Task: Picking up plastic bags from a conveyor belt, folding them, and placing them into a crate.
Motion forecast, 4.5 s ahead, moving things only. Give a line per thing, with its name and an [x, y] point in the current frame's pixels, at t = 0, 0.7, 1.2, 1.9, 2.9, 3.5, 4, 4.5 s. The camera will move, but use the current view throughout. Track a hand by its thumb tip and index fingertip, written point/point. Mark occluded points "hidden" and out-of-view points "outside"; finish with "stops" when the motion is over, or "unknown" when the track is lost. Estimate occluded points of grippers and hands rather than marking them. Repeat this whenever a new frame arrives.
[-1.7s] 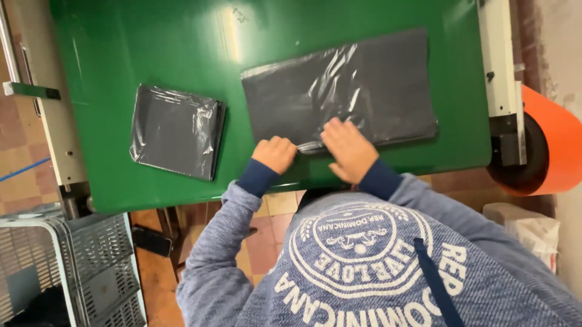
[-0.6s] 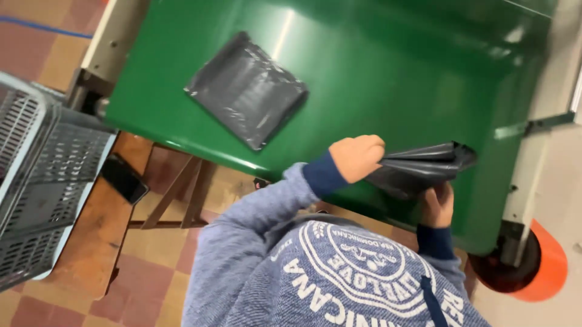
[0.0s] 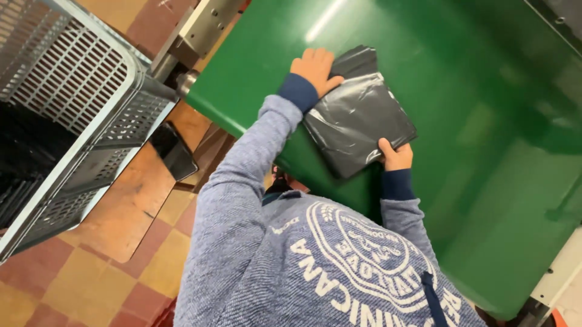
black plastic bag: [356, 64] [322, 128] [198, 119] hidden hidden hidden hidden hidden
black plastic bag: [359, 123] [286, 180] [184, 109] [185, 141] [124, 101] stops
left hand: [344, 78]/[327, 64] [271, 152]/[271, 134] [107, 251]/[94, 249] [96, 263]/[84, 263] [376, 271]/[385, 215] [362, 245]/[381, 204] [294, 176]/[295, 171] [304, 196]/[303, 175]
right hand: [381, 139]/[385, 137] [330, 151]/[329, 142] [208, 106]/[212, 100] [201, 128]/[200, 114] [387, 202]/[353, 181] [403, 208]/[365, 181] [413, 243]/[424, 239] [367, 232]/[396, 226]

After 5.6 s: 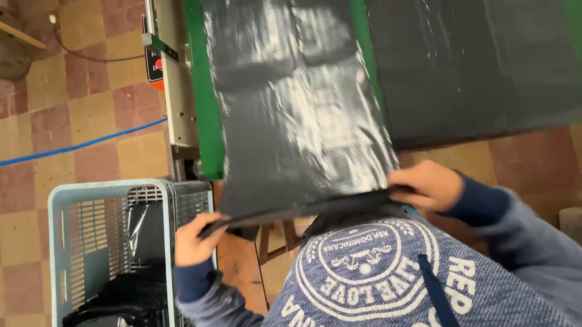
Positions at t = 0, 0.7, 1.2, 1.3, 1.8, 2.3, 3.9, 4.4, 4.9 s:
black plastic bag: [296, 109] [304, 67] [302, 53] [301, 57] [313, 80] [314, 94] [285, 103] stops
black plastic bag: [473, 64] [473, 64] [473, 64] [473, 64] [473, 64] [473, 64] [410, 67] [488, 72] outside
left hand: [229, 224]/[226, 216] [224, 61]/[225, 76] [251, 50]/[243, 44] [271, 35]/[268, 36] [216, 51]/[235, 51] [300, 82]/[288, 61] [356, 172]/[350, 161] [406, 148]/[398, 153] [340, 3]/[358, 1]
right hand: [392, 196]/[380, 185] outside outside outside [375, 87]/[369, 84] [295, 72]/[300, 44] [495, 136]/[508, 125] outside outside

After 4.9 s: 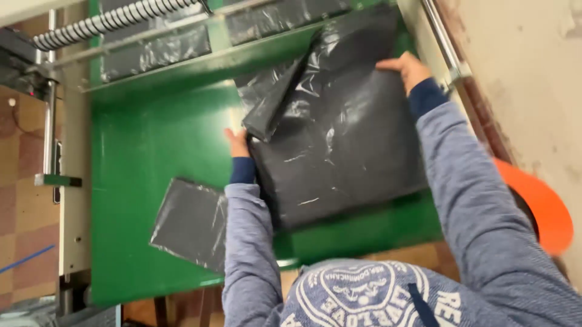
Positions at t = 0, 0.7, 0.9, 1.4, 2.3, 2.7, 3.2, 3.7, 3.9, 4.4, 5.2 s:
black plastic bag: [191, 223] [191, 223] [191, 223] [191, 223] [191, 223] [191, 223] [191, 223] [191, 223] [191, 223] [227, 168] [244, 197]
black plastic bag: [336, 127] [322, 115] [313, 113] [320, 155] [345, 161] [353, 168] [406, 175] [411, 171] [416, 188] [252, 241] [224, 295]
left hand: [232, 129]/[251, 125] [307, 101]/[296, 94] [340, 118]/[331, 102] [227, 167]/[246, 161] [310, 150]/[291, 130] [339, 230]/[314, 200] [354, 173]/[370, 201] [368, 167]/[350, 164] [377, 187]/[366, 182] [206, 224]/[192, 230] [198, 278]/[181, 275]
right hand: [404, 60]/[379, 66] [335, 47]/[341, 26] [332, 38]/[330, 21] [384, 156]/[377, 159] [369, 114]/[369, 97] [386, 159]/[383, 133] [436, 231]/[430, 225] [445, 190]/[442, 186] [445, 213]/[441, 198] [298, 221]/[299, 214] [270, 226]/[265, 217]

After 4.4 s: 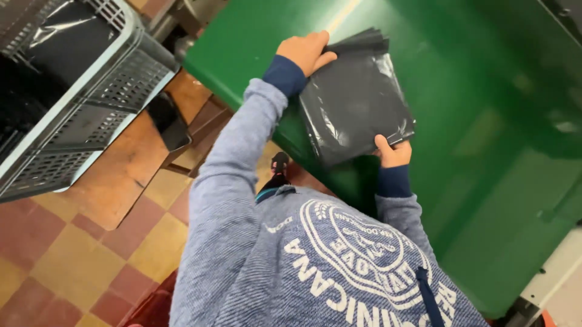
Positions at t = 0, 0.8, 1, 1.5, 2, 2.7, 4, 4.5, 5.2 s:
black plastic bag: [362, 44] [368, 77] [306, 41] hidden hidden hidden hidden hidden hidden
black plastic bag: [355, 107] [322, 108] [279, 78] [202, 98] [187, 123] [103, 87] stops
black plastic bag: hidden hidden hidden hidden hidden hidden [392, 56] [385, 131] [383, 98]
left hand: [338, 55]/[320, 47] [321, 78]/[323, 59] [227, 46]/[217, 23] [89, 181]/[88, 180] [173, 156]/[172, 156] [289, 168]/[289, 165] [271, 151]/[286, 123] [236, 168]/[237, 161] [309, 20]/[300, 29]
right hand: [378, 137]/[382, 133] [371, 114]/[374, 105] [321, 90]/[323, 71] [230, 91]/[230, 85] [218, 120]/[221, 111] [327, 196]/[325, 190] [331, 184]/[359, 161] [356, 252]/[357, 244] [496, 73]/[500, 68]

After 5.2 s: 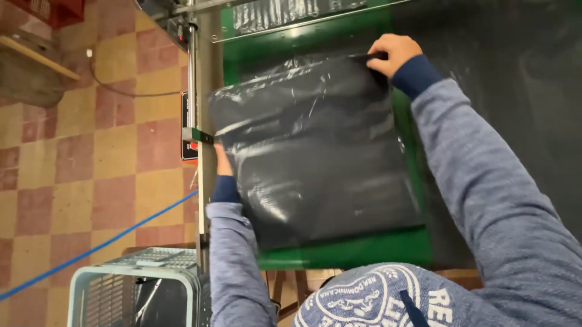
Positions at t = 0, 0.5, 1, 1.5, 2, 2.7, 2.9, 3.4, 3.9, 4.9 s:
black plastic bag: [318, 153] [324, 128] [328, 128] [328, 176] [331, 229] [301, 189] stops
black plastic bag: [509, 118] [509, 118] [509, 118] [509, 118] [509, 118] [509, 118] [509, 118] [502, 196] [517, 102] [502, 78]
left hand: [222, 161]/[228, 163] [256, 151]/[250, 156] [280, 113]/[297, 118] [235, 164]/[239, 155] [315, 293]/[310, 283] [289, 235]/[271, 228] [348, 289]/[341, 277] [411, 305]/[401, 295] [363, 88]/[410, 87] [515, 86]/[504, 64]
right hand: [369, 66]/[369, 60] [356, 45]/[359, 34] unknown

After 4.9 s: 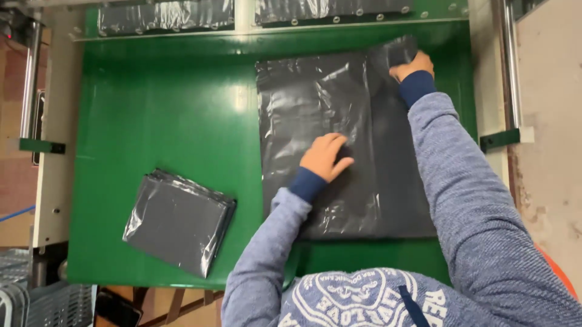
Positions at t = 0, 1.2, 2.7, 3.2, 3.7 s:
black plastic bag: [180, 223] [180, 223] [176, 178] [208, 212] hidden
black plastic bag: [346, 145] [342, 268] [189, 258] [185, 308] [99, 298]
left hand: [347, 158]/[341, 137] [338, 312]/[330, 296] [157, 226]/[135, 222] [174, 268]/[160, 260] outside
right hand: [392, 74]/[404, 63] [341, 308]/[328, 287] [230, 236]/[237, 226] [224, 246]/[216, 228] [128, 265]/[126, 249]

